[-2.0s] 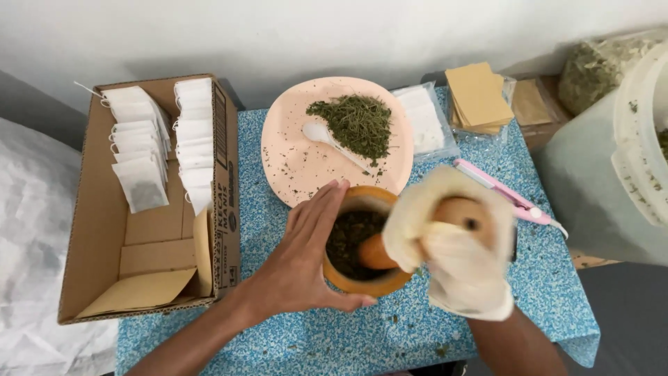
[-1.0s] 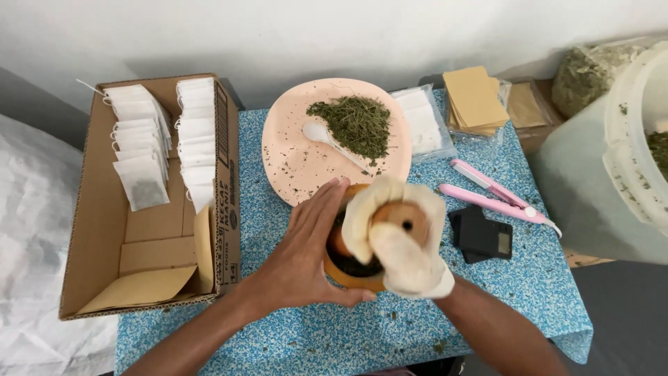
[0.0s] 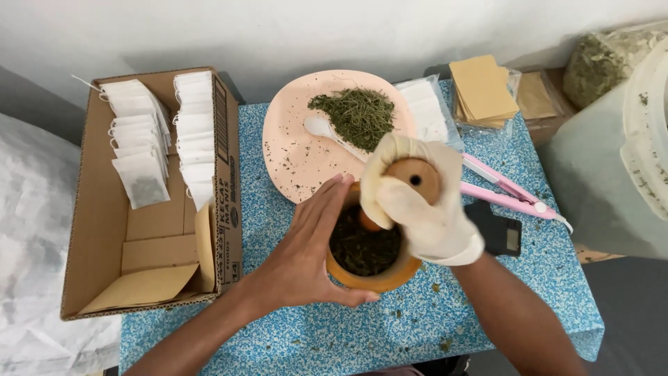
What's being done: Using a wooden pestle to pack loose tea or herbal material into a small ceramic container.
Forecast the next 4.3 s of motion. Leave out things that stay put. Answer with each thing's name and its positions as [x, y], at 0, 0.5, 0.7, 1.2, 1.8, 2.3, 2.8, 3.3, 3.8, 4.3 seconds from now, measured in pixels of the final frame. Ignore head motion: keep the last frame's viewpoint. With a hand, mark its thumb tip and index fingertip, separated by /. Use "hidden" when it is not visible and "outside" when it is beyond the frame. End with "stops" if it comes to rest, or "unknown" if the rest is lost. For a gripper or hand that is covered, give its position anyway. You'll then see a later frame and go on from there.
wooden pestle: [398, 195] [416, 239] [405, 227] [397, 201] [402, 222] [414, 231] [439, 214] [405, 207] [385, 233] [424, 226]
right hand: [370, 179]/[368, 195] [390, 244]/[391, 252] [381, 235]/[381, 227] [388, 170]/[379, 187] [403, 195]/[389, 209] [396, 214]/[384, 226] [433, 191]/[409, 206] [412, 169]/[395, 185] [370, 213]/[367, 234] [407, 212]/[399, 228]

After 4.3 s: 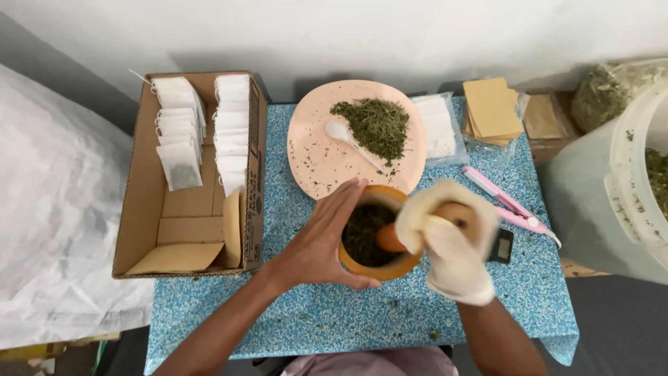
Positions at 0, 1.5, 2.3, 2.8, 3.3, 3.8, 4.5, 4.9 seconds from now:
wooden pestle: [426, 229] [405, 217] [405, 212] [402, 198] [411, 225] [425, 244] [427, 227] [436, 217]
right hand: [415, 217]/[407, 228] [387, 196]/[384, 213] [389, 189]/[386, 207] [406, 177]/[398, 203] [410, 208]/[398, 221] [413, 228]/[407, 243] [417, 219]/[409, 238] [419, 206]/[414, 227]

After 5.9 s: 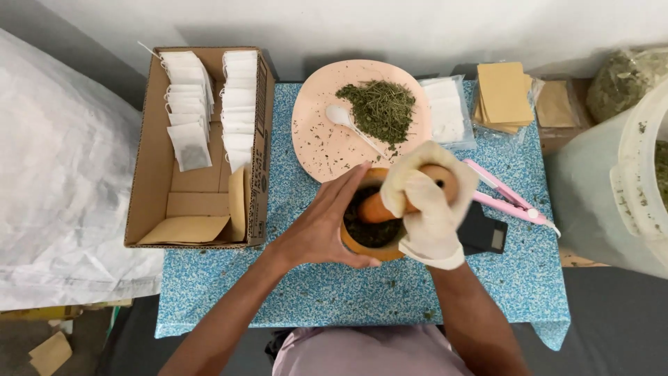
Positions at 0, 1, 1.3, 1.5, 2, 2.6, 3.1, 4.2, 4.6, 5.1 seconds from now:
wooden pestle: [407, 196] [383, 214] [404, 211] [402, 205] [397, 196] [403, 204] [381, 207] [403, 191] [397, 192] [404, 199]
left hand: [376, 272]/[366, 167] [376, 276]/[363, 170] [376, 274]/[364, 167] [376, 272]/[364, 166] [376, 272]/[363, 167] [377, 269]/[363, 165] [377, 272]/[363, 167] [385, 260]/[373, 157] [384, 257]/[371, 154] [379, 256]/[369, 154]
right hand: [397, 172]/[389, 187] [363, 193]/[361, 207] [388, 192]/[383, 206] [379, 190]/[383, 208] [405, 166]/[391, 185] [395, 185]/[393, 199] [360, 193]/[359, 209] [382, 168]/[386, 188] [370, 172]/[375, 189] [389, 190]/[386, 200]

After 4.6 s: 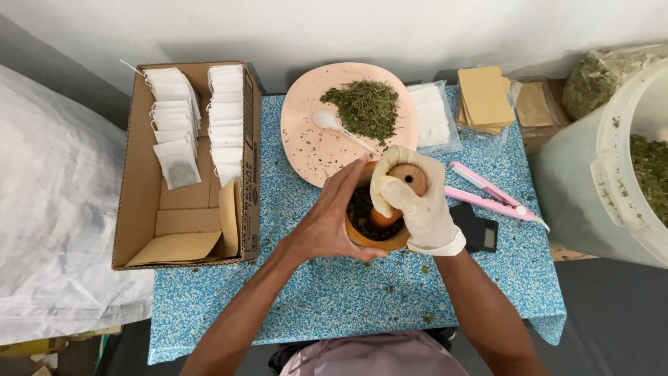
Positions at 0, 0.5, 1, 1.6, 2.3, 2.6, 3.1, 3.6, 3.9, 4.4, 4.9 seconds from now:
wooden pestle: [397, 194] [404, 201] [407, 208] [405, 209] [402, 210] [400, 210] [405, 200] [393, 183] [399, 164] [403, 175] [398, 180]
left hand: [385, 261]/[366, 159] [380, 260]/[364, 159] [378, 252]/[356, 153] [378, 253]/[357, 155] [378, 254]/[355, 154] stops
right hand: [370, 176]/[374, 192] [389, 193]/[386, 204] [409, 220]/[404, 218] [402, 224]/[398, 221] [392, 224]/[393, 224] [392, 223]/[393, 223] [404, 197]/[398, 203] [390, 163]/[384, 185] [386, 146]/[384, 165] [387, 155]/[385, 181] [381, 163]/[381, 177]

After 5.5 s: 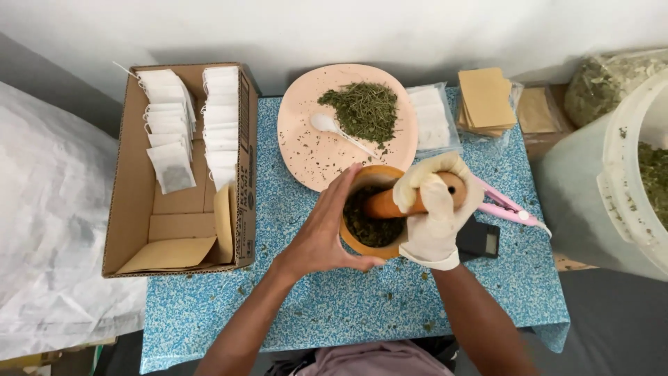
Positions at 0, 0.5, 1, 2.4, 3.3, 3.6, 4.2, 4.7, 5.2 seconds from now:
wooden pestle: [413, 198] [429, 202] [425, 219] [423, 229] [419, 230] [421, 228] [426, 223] [409, 221] [416, 219]
right hand: [423, 172]/[410, 188] [409, 192]/[408, 206] [447, 204]/[431, 215] [436, 221]/[423, 230] [428, 224]/[418, 234] [430, 223]/[420, 233] [430, 219]/[420, 227] [414, 211]/[401, 227] [404, 208]/[395, 222]

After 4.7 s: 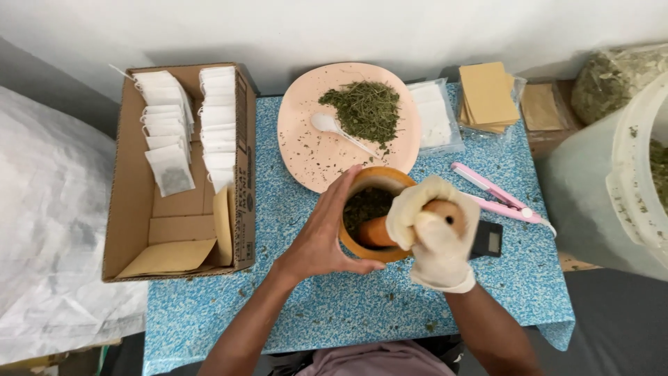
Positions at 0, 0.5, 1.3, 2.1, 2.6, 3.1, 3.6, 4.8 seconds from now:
wooden pestle: [410, 226] [418, 225] [424, 205] [401, 208] [416, 206] [452, 214] [421, 206] [415, 190]
left hand: [384, 270]/[357, 165] [383, 272]/[356, 167] [383, 272]/[355, 167] [304, 179]/[283, 156] [295, 179]/[284, 162] [396, 274]/[386, 166] [394, 284]/[387, 165] [394, 277]/[377, 163]
right hand: [416, 216]/[402, 232] [405, 214]/[396, 227] [414, 181]/[403, 200] [412, 181]/[401, 199] [429, 179]/[414, 197] [446, 201]/[430, 216] [415, 180]/[403, 197] [416, 168]/[407, 184]

